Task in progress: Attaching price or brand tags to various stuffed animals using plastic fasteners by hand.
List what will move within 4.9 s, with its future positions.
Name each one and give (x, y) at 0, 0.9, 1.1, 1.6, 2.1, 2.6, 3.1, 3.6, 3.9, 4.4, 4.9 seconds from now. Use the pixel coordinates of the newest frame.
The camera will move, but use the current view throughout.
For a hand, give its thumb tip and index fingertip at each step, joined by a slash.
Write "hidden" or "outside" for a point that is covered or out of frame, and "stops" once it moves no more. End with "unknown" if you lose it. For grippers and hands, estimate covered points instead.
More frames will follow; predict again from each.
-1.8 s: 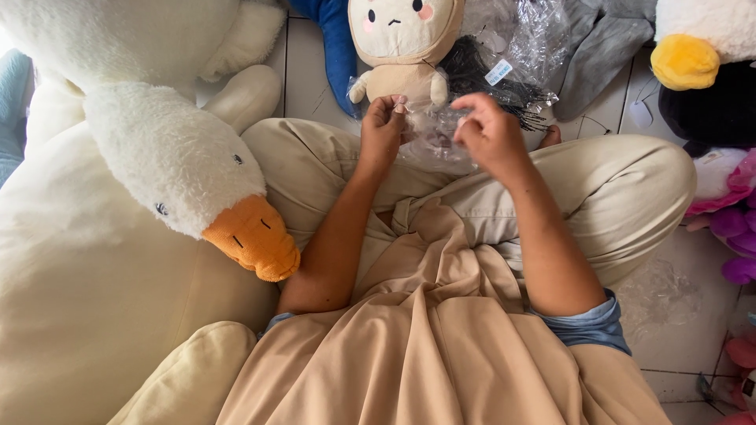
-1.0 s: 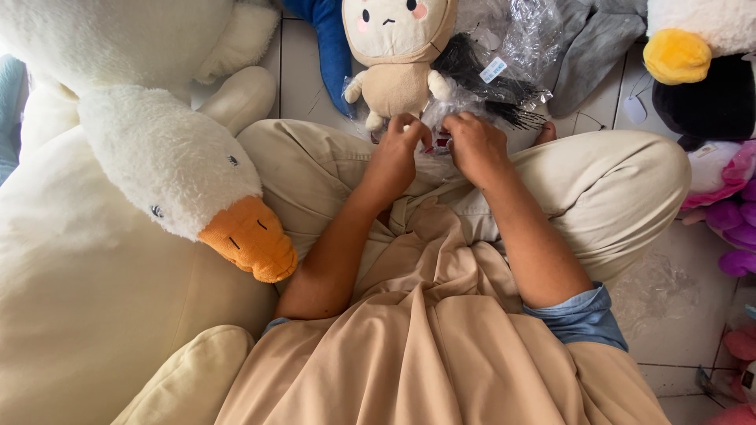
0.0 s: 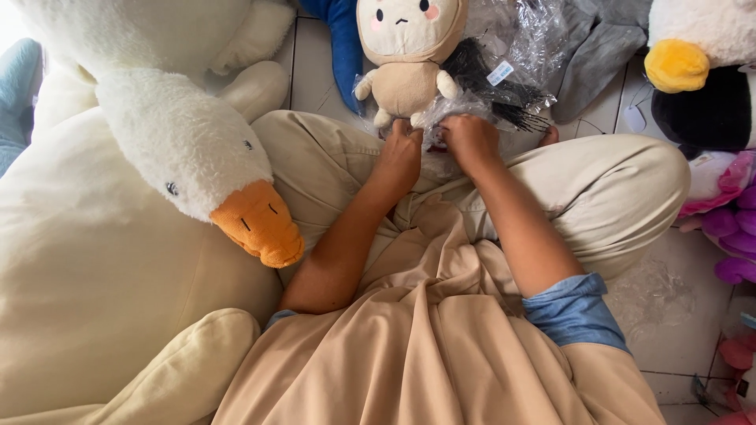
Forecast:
clear plastic bag of tags: (439, 138) (446, 137) (442, 137) (439, 138) (446, 141) (450, 145) (462, 132) stops
white printed paper tag: hidden hidden hidden hidden (455, 136) (450, 137) (440, 121) (445, 130) (439, 138) (435, 145) (435, 145)
left hand: (411, 148)/(420, 133) (425, 146)/(418, 140) (425, 159)/(422, 136) (417, 159)/(423, 134) (425, 160)/(427, 132) (435, 149)/(429, 149) (429, 138)/(425, 139) (441, 144)/(436, 133) (436, 139)/(432, 131) (432, 148)/(425, 144) (432, 147)/(425, 145)
right hand: (445, 134)/(444, 130) (480, 139)/(457, 131) (465, 144)/(462, 143) (468, 133)/(464, 134) (464, 134)/(470, 133) (467, 124)/(465, 132) (458, 154)/(460, 141) (448, 119)/(450, 119) (445, 128)/(443, 134) (531, 126)/(526, 129) (531, 83)/(525, 83)

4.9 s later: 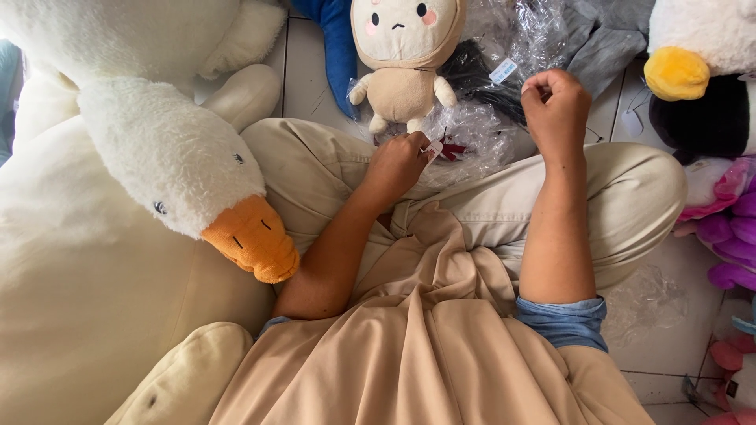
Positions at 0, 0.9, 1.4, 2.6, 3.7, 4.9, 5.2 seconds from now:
bundle of black plastic fasteners: (494, 87) (496, 92) (495, 96) (490, 99) (482, 94) (496, 108) (493, 106)
left hand: (429, 154)/(421, 151) (489, 116)/(486, 109) (485, 123)/(484, 117) (482, 122)/(479, 117) (474, 125)/(478, 121) (487, 123)/(481, 125) (481, 127)/(477, 125)
right hand: (531, 90)/(525, 89) (552, 80)/(550, 86) (534, 76)/(530, 78) (508, 111)/(501, 106) (461, 85)/(467, 62) (540, 67)/(543, 68) (530, 71)/(537, 70)

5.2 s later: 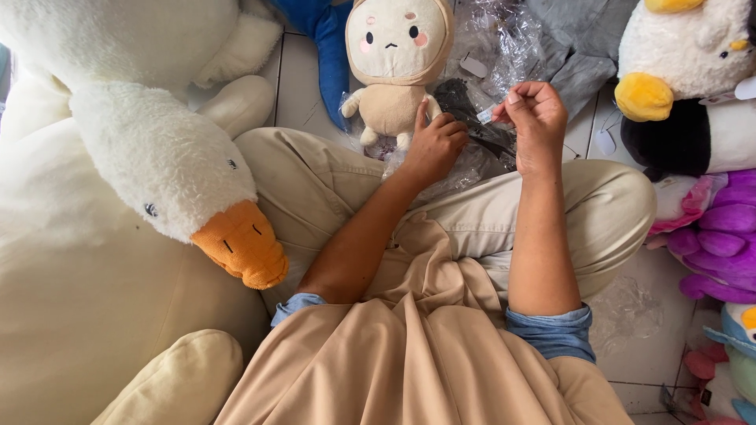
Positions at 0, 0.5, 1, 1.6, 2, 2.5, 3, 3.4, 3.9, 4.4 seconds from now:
right hand: (513, 91)/(519, 91) (507, 112)/(509, 108) (505, 117)/(504, 114) (485, 126)/(486, 121) (510, 102)/(513, 101) (525, 115)/(566, 78) (466, 123)/(464, 114) (492, 106)/(487, 113) (486, 125)/(477, 114) (485, 134)/(482, 130)

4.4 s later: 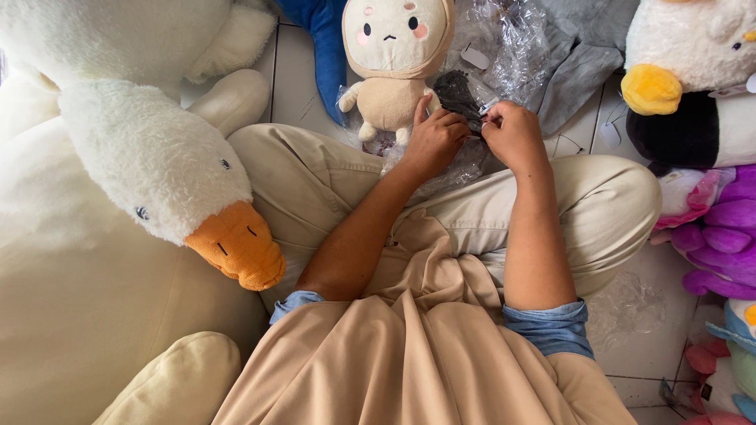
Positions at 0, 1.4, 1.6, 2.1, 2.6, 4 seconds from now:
white printed paper tag: hidden (475, 133) hidden hidden hidden (440, 135)
left hand: (464, 138)/(465, 134) (470, 135)/(468, 130) (472, 145)/(472, 141) (466, 144)/(467, 139) (464, 144)/(462, 140) (438, 130)/(441, 129)
right hand: (487, 127)/(484, 123) (516, 113)/(515, 111) (515, 108)/(512, 107) (565, 74)/(562, 77) (506, 123)/(500, 122) (526, 118)/(525, 115)

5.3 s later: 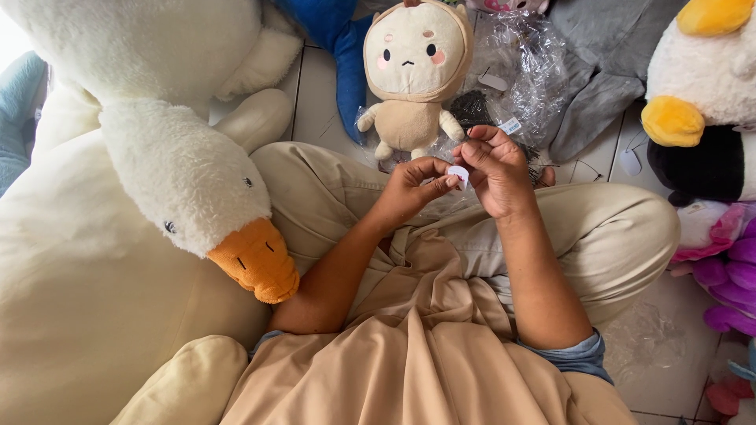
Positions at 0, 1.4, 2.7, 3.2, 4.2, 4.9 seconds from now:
white printed paper tag: (457, 176) (441, 159) (445, 165) (446, 160) (440, 159) hidden
single black plastic fastener: (463, 153) (447, 154) (448, 160) (453, 154) (448, 158) hidden
left hand: (458, 183)/(457, 178) (435, 154)/(434, 157) (444, 160)/(439, 162) (443, 158)/(442, 158) (433, 150)/(433, 151) (403, 117)/(380, 103)
right hand: (468, 146)/(474, 133) (455, 155)/(454, 154) (452, 161)/(450, 166) (454, 160)/(457, 151) (448, 163)/(450, 155) (444, 142)/(447, 143)

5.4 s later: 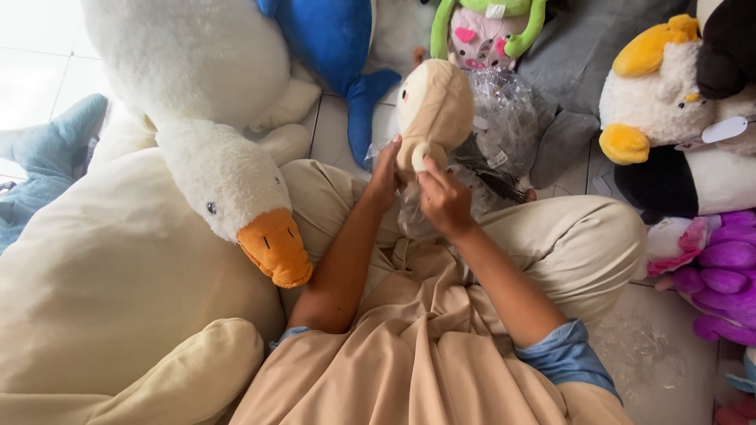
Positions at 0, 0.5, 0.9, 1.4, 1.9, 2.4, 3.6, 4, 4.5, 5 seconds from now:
beige hooded plush doll: (431, 120) (426, 151) (438, 165) (390, 142) (395, 139) (402, 140) (411, 140) (408, 136) stops
white printed paper tag: hidden (439, 222) (458, 218) (482, 212) (466, 204) (451, 197) (460, 156) (464, 150) hidden hidden
single black plastic fastener: hidden hidden hidden (482, 182) (443, 178) (454, 166) (462, 126) (460, 114) (442, 121) (446, 122)
left hand: (397, 138)/(403, 142) (352, 172)/(399, 137) (391, 164)/(420, 166) (388, 160)/(420, 159) (378, 153)/(411, 148) (396, 155)/(417, 159) (431, 138)/(427, 128) (441, 133)/(438, 121) (441, 129)/(436, 117) (436, 127)/(433, 124)
right hand: (423, 174)/(421, 171) (422, 233)/(416, 226) (391, 234)/(390, 233) (490, 191)/(490, 192) (445, 188)/(445, 186) (456, 171)/(455, 171) (460, 130)/(463, 135) (461, 122)/(465, 124) (462, 110)/(458, 115) (469, 118)/(462, 120)

